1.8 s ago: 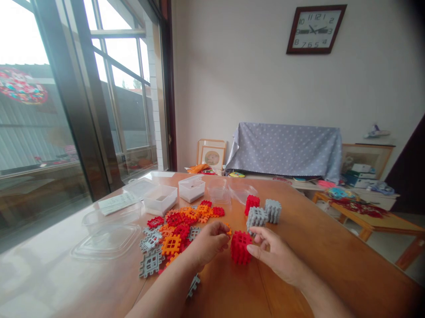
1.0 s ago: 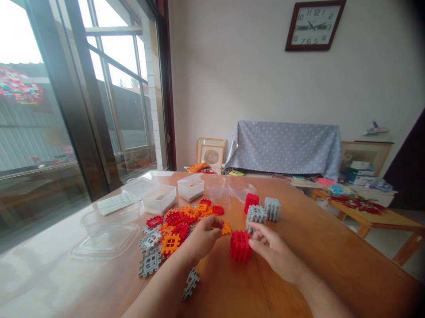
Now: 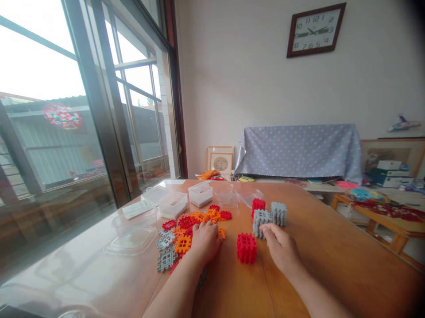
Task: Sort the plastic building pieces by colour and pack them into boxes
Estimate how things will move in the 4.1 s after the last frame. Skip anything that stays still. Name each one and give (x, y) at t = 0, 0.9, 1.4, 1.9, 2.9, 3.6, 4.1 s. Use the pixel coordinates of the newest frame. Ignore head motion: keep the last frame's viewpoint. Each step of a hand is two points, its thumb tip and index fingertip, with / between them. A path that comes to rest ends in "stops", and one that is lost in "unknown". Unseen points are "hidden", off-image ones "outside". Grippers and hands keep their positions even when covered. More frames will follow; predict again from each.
grey waffle building piece: hidden hidden hidden (221, 234) (221, 234) (221, 230) (226, 218)
orange waffle building piece: (222, 234) (224, 250) stops
left hand: (221, 239)/(218, 237) (222, 239)/(213, 238) (220, 252)/(223, 242) (216, 251)/(220, 241) (210, 238)/(216, 233) (222, 237)/(218, 233) (223, 214)/(223, 220)
right hand: (264, 228)/(261, 234) (265, 228)/(260, 230) (267, 226)/(261, 230) (266, 226)/(261, 230) (268, 224)/(262, 228) (281, 219)/(270, 223) (285, 216)/(275, 221)

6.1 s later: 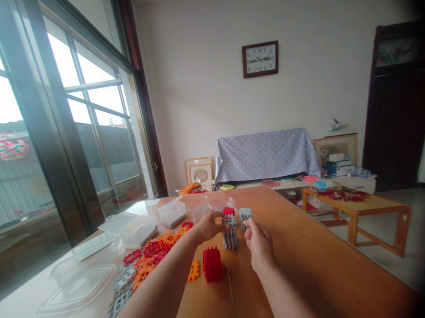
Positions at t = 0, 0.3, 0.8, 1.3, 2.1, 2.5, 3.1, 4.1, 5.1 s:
grey waffle building piece: (159, 317) (159, 317) (159, 317) (159, 310) (178, 287) stops
grey waffle building piece: hidden hidden hidden hidden hidden hidden (185, 247) (168, 250) (168, 250)
left hand: (229, 228)/(226, 216) (226, 225)/(223, 216) (192, 233)/(193, 230) (171, 315)/(160, 266) (177, 244)/(174, 238) (162, 256)/(155, 261) (185, 255)/(181, 242) (157, 283)/(160, 287) (164, 305)/(171, 297)
right hand: (251, 218)/(244, 224) (251, 219)/(245, 224) (247, 221)/(242, 227) (243, 224)/(239, 231) (240, 227)/(237, 234) (239, 228)/(237, 236) (235, 231)/(234, 238) (167, 317)/outside (179, 293)/(179, 300)

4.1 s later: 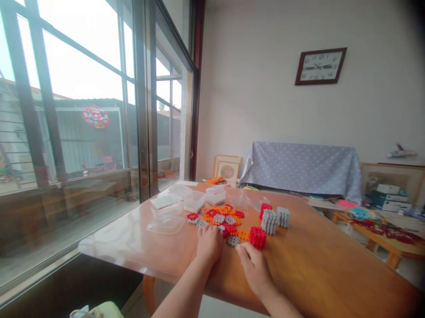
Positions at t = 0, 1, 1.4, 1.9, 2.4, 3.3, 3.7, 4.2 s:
grey waffle building piece: hidden (239, 242) (239, 241) (239, 239) (241, 242) (243, 228) (250, 221) (273, 207)
left hand: (222, 233)/(222, 236) (239, 242)/(237, 242) (238, 241)/(234, 246) (234, 241)/(233, 241) (239, 240)/(238, 242) (241, 233)/(239, 239) (245, 223)/(246, 233) (233, 214)/(233, 224)
right hand: (241, 248)/(242, 260) (244, 240)/(240, 246) (244, 242)/(240, 241) (245, 244)/(242, 252) (249, 244)/(244, 247) (241, 240)/(248, 232) (249, 231)/(255, 225) (272, 210)/(279, 210)

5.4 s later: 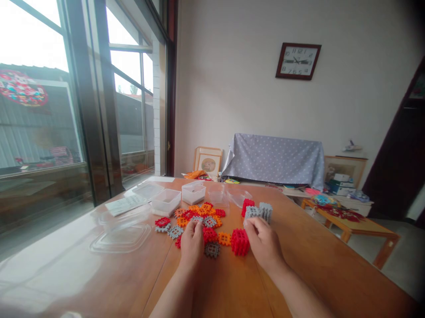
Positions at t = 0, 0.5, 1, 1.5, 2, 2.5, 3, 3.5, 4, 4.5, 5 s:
grey waffle building piece: (212, 250) (211, 249) (220, 233) (224, 236) (255, 208) stops
grey waffle building piece: (197, 221) (197, 221) (197, 221) (197, 221) (197, 221) (197, 221) (197, 221) (197, 221) (196, 220) (202, 209) (212, 211)
left hand: (202, 222)/(203, 228) (200, 222)/(202, 228) (210, 223)/(212, 229) (219, 231)/(218, 230) (213, 222)/(211, 226) (208, 220)/(206, 224) (187, 223)/(185, 220) (183, 208)/(182, 206) (194, 227)/(196, 224) (201, 207)/(201, 212) (208, 207)/(207, 213)
right hand: (249, 223)/(245, 229) (213, 254)/(217, 255) (231, 231)/(226, 247) (225, 250)/(220, 227) (254, 214)/(250, 201) (259, 208)/(255, 197) (214, 238)/(207, 226) (203, 242)/(197, 231) (214, 225)/(209, 212) (212, 225)/(212, 208) (216, 218)/(220, 204)

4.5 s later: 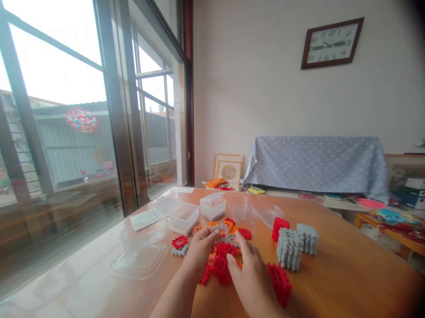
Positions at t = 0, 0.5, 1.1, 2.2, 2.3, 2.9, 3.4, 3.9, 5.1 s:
grey waffle building piece: (222, 231) (235, 236) (239, 238) (292, 234) stops
grey waffle building piece: (232, 241) (232, 241) (232, 241) (232, 241) (232, 241) (232, 241) (235, 240) (235, 239) (250, 243)
left hand: (221, 231)/(221, 236) (229, 233)/(228, 239) (230, 236)/(233, 240) (228, 232)/(229, 241) (228, 232)/(228, 240) (240, 258)/(242, 250) (239, 254)/(236, 239) (233, 244)/(236, 246) (247, 245)/(245, 251)
right hand: (235, 255)/(235, 232) (241, 247)/(244, 228) (243, 250)/(242, 228) (296, 239)/(293, 224) (297, 238)/(295, 224) (284, 242)/(278, 235) (288, 242)/(282, 236) (287, 242)/(280, 236) (262, 260)/(264, 236)

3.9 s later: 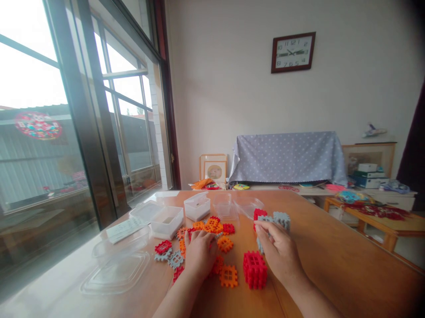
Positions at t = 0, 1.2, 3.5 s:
grey waffle building piece: (218, 236) (229, 236) (263, 221)
left hand: (216, 241)/(219, 242) (225, 238)/(224, 245) unknown
right hand: (260, 230)/(255, 226) (239, 250)/(240, 227) (258, 234)/(259, 240)

